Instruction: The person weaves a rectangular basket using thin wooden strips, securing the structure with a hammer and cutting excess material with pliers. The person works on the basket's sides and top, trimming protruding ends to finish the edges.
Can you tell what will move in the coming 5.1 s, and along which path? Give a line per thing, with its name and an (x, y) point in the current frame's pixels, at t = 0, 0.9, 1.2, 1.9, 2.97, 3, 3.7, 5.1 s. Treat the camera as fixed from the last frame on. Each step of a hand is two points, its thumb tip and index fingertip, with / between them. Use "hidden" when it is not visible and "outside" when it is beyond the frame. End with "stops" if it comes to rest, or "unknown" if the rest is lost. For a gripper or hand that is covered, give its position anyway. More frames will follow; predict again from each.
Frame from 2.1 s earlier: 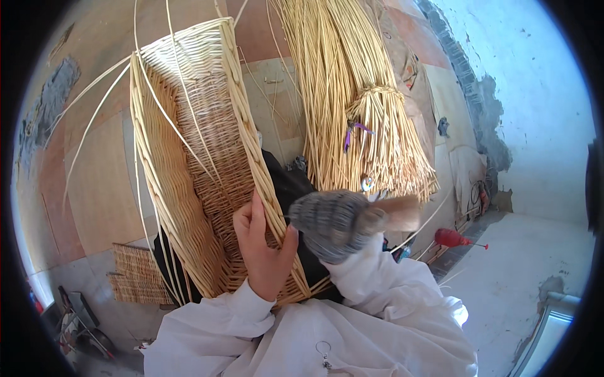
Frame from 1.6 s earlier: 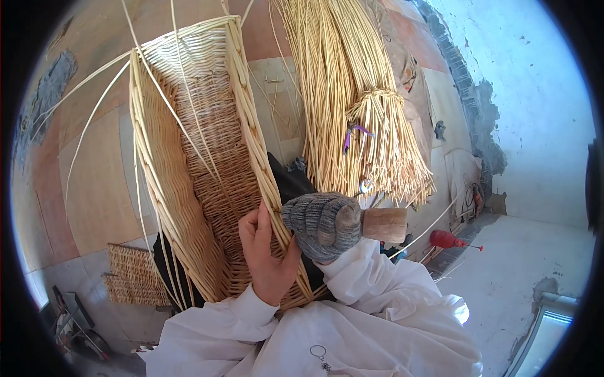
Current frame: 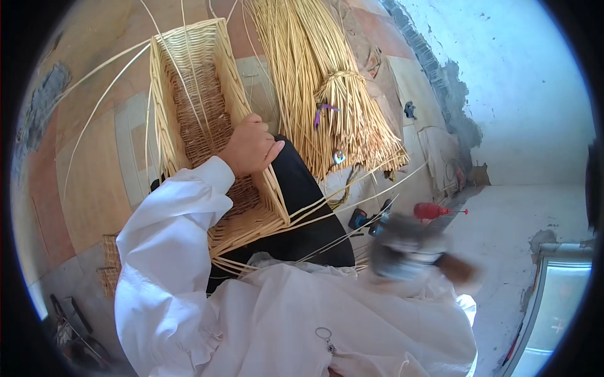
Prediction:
rectangular wicker basket: (210, 137) (210, 119) (208, 121) (219, 94) (221, 114) (222, 114) hidden (180, 126)
wooden-handled metal tool: (444, 264) (338, 148) (322, 133) (330, 157) (330, 157) (330, 157) hidden hidden
purple-handled cutting pliers: (321, 111) (321, 111) (321, 111) (335, 107) (255, 189) (252, 191) (497, 67) (384, 160)
left hand: (279, 146)/(265, 153) (166, 120)/(164, 104) (167, 115)/(161, 102) (242, 149)/(236, 125) (218, 58)/(207, 62) (222, 57)/(207, 61) unknown
right hand: (320, 239)/(320, 234) (262, 33)/(265, 30) (323, 145)/(324, 143) (348, 112)/(348, 108) (254, 204)/(262, 181) (253, 206)/(260, 183) (526, 87)/(551, 81) (361, 171)/(359, 168)

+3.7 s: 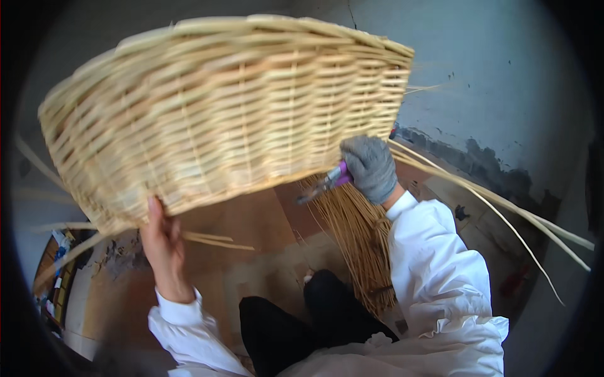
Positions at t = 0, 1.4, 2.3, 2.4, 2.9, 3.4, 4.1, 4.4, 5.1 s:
rectangular wicker basket: (226, 118) (267, 255) (263, 244) (261, 245) (256, 245) (255, 248) (241, 242) (221, 250) (198, 270)
purple-handled cutting pliers: (330, 178) (374, 250) (312, 278) (314, 277) (273, 273) (278, 263) (228, 275) (207, 271) (195, 252)
small bunch of wicker offcuts: hidden (222, 294) (228, 289) (220, 289) (225, 289) (182, 310) (172, 266) (159, 291) (117, 324)
left hand: (149, 199)/(154, 195) (233, 287)/(237, 289) (239, 283)/(251, 283) (231, 284)/(239, 282) (234, 284)/(243, 280) (189, 304)/(199, 301) (179, 265)/(187, 265) (172, 286)/(181, 287) (116, 321)/(128, 322)
right hand: (347, 168)/(342, 155) (364, 263)/(366, 263) (325, 292)/(326, 266) (327, 290)/(331, 270) (292, 279)/(283, 258) (287, 276)/(293, 263) (247, 271)/(235, 258) (218, 258)/(215, 253) (207, 240)/(200, 245)

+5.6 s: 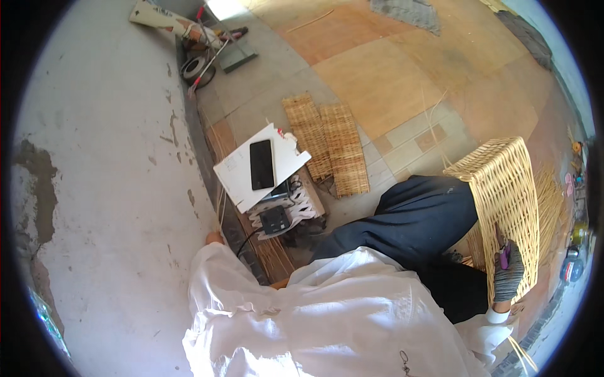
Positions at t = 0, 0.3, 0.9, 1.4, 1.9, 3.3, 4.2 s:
rectangular wicker basket: (500, 207) (499, 214) (500, 219) (516, 214) (510, 218) (501, 258) (501, 248)
purple-handled cutting pliers: (503, 252) (502, 276) (488, 307) (483, 336) (532, 262) (464, 298) (501, 304)
small bunch of wicker offcuts: (220, 209) (200, 168) hidden hidden hidden hidden hidden
large bunch of wicker offcuts: hidden hidden hidden hidden hidden (472, 302) (490, 287)
left hand: (218, 233)/(216, 235) (203, 204)/(201, 202) (352, 252)/(359, 244) (498, 232)/(509, 213) (450, 299)/(471, 296) (476, 303)/(464, 309) (491, 287)/(485, 294)
right hand: (502, 255)/(510, 242) (494, 280)/(506, 266) (475, 302)/(476, 298) (480, 331)/(475, 326) (523, 249)/(529, 238) (455, 307)/(463, 303) (496, 314)/(514, 308)

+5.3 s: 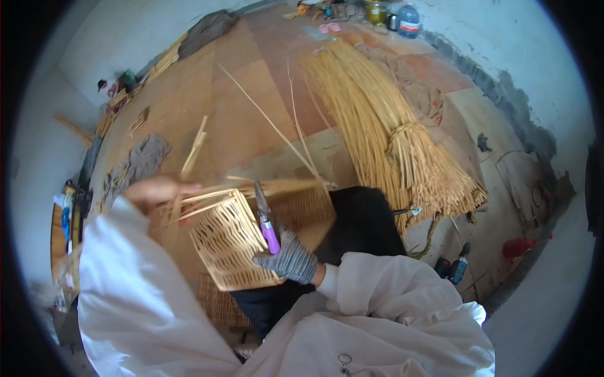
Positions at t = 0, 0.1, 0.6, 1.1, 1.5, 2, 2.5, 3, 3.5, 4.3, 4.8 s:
rectangular wicker basket: (260, 226) (256, 216) (274, 215) stops
purple-handled cutting pliers: (266, 224) (271, 242) (352, 276) (338, 265) (336, 263) (365, 247) (320, 225) (304, 185) (301, 183) (298, 162) (287, 151)
large bunch of wicker offcuts: (181, 188) (176, 234) (289, 294) (287, 292) (285, 291) (267, 282) (256, 264) (257, 245) (239, 243) (198, 218) (193, 209)
left hand: (200, 184)/(202, 204) (197, 226)/(198, 246) (298, 280)/(298, 287) (296, 281)/(296, 288) (290, 280)/(296, 287) (271, 272)/(291, 274) (254, 266)/(269, 264) (257, 235)/(264, 236) (237, 224)/(255, 221) (190, 210)/(214, 205) (186, 201)/(209, 197)
right hand: (253, 257)/(257, 230) (263, 261)/(263, 235) (358, 295)/(361, 287) (348, 284)/(353, 268) (349, 282)/(352, 266) (351, 247)/(357, 242) (350, 218)/(339, 203) (323, 175)/(315, 167) (323, 178)/(305, 163) (316, 158)/(312, 149) (301, 146)/(302, 141)

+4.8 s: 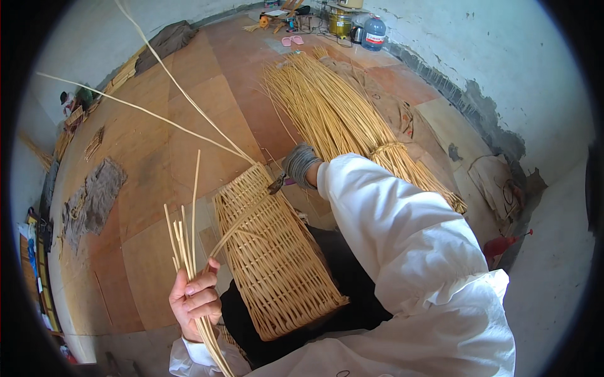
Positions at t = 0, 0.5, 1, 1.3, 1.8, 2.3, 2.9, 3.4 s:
rectangular wicker basket: (277, 254) (277, 254) (207, 211) (250, 291) (308, 293) (308, 293) (308, 293) (288, 288)
purple-handled cutting pliers: (282, 181) (274, 170) (227, 251) (338, 299) (334, 289) (373, 296) (364, 293) (343, 302)
large bunch of wicker offcuts: (192, 278) (140, 318) (55, 252) outside (323, 339) (315, 339) (322, 341) (295, 349)
left hand: (180, 268)/(211, 261) (144, 330)/(152, 308) (73, 276)/(85, 274) outside (346, 344)/(342, 347) (340, 342)/(333, 345) (350, 340)/(341, 347) (309, 352)/(318, 317)
right hand: (299, 174)/(298, 169) (280, 180)/(282, 180) (230, 260)/(234, 244) (336, 306)/(334, 294) (365, 275)/(371, 269) (381, 321)/(373, 302) (377, 311)/(376, 293) (369, 279)/(373, 269)

